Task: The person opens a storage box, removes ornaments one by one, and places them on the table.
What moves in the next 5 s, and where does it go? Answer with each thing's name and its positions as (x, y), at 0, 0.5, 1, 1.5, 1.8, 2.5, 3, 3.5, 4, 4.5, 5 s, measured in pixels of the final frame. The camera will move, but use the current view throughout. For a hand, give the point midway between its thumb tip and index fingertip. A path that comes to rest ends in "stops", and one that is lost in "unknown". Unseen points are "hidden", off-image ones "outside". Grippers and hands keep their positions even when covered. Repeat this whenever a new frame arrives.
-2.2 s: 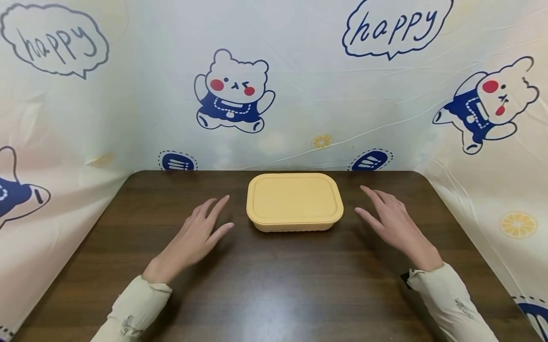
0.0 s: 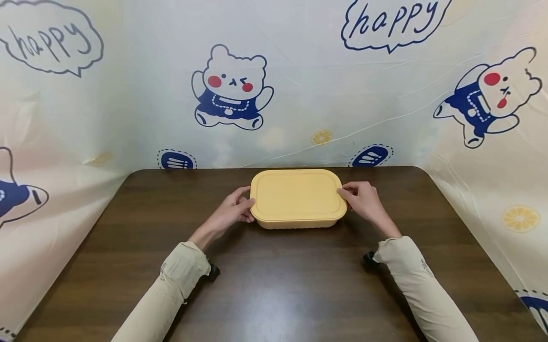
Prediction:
yellow plastic box lid: (299, 195) (298, 193) (295, 188) (299, 192) (303, 201) (300, 236) (298, 267) stops
left hand: (244, 193) (245, 192) (243, 187) (244, 191) (247, 199) (241, 235) (240, 268) (244, 259) (242, 245) (237, 196) (248, 205)
right hand: (330, 189) (332, 187) (332, 181) (338, 185) (343, 195) (342, 231) (342, 260) (337, 255) (337, 242) (330, 195) (325, 207)

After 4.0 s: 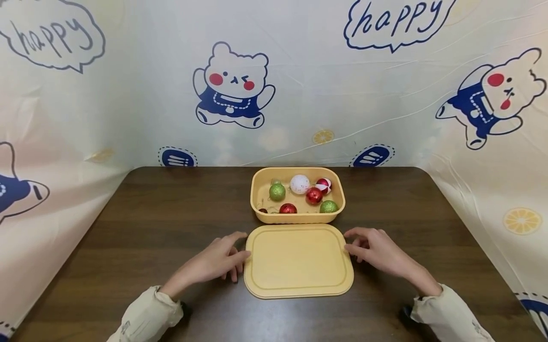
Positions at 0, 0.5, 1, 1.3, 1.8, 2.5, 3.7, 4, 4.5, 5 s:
green glitter ball ornament: (329, 207) (329, 207) (329, 207) (329, 207) (322, 213) (321, 211) (326, 203) (330, 199) (339, 189) (355, 185)
left hand: (242, 244) (238, 195) (249, 204) stops
right hand: (337, 242) (331, 195) (325, 207) (319, 210) (312, 212) (309, 211) (316, 202) (320, 197) (331, 187) (347, 181)

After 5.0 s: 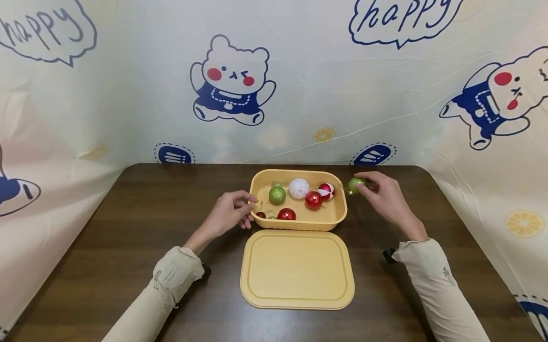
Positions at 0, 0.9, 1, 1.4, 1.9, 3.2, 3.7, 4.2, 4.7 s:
green glitter ball ornament: (357, 186) (364, 192) (364, 193) (365, 195) (366, 197) stops
right hand: (348, 181) (357, 186) (357, 187) (357, 189) (356, 189) (354, 185) (341, 184) (321, 184) (298, 187)

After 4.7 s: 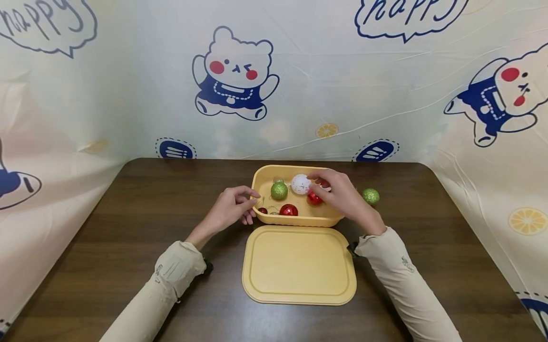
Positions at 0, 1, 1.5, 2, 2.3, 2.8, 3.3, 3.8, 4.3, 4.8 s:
shiny red ball ornament: (289, 211) (288, 211) (289, 209) (293, 201) (296, 197) (299, 190) (303, 187) (312, 186) (323, 189) (333, 194)
right hand: (301, 183) (277, 209) (279, 207) (283, 195) (286, 194) (288, 191) (294, 183) (303, 184) (316, 185) (327, 190)

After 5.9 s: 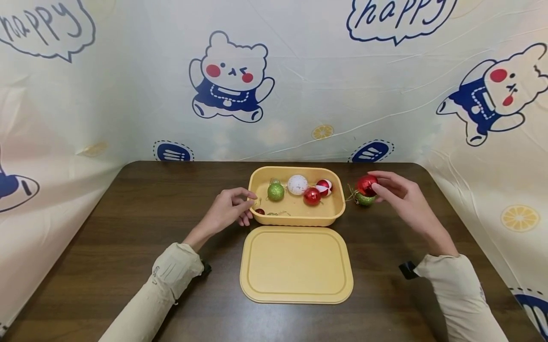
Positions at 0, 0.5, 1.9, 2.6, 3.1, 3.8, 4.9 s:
shiny red ball ornament: (367, 185) (381, 189) (380, 200) stops
right hand: (364, 181) (377, 183) (374, 194) (372, 197) (373, 194) (357, 186) (290, 199)

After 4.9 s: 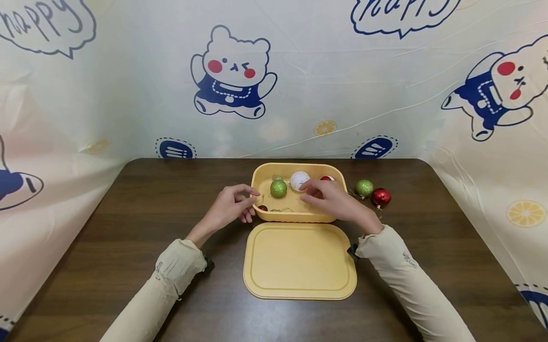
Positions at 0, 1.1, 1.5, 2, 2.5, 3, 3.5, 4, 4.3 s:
small gold ball ornament: (276, 210) (276, 210) (276, 209) (277, 206) (279, 202) (284, 197) (294, 193) (307, 191) (315, 191)
right hand: (293, 196) (270, 210) (266, 211) (267, 209) (267, 201) (273, 199) (282, 192) (297, 191) (304, 191)

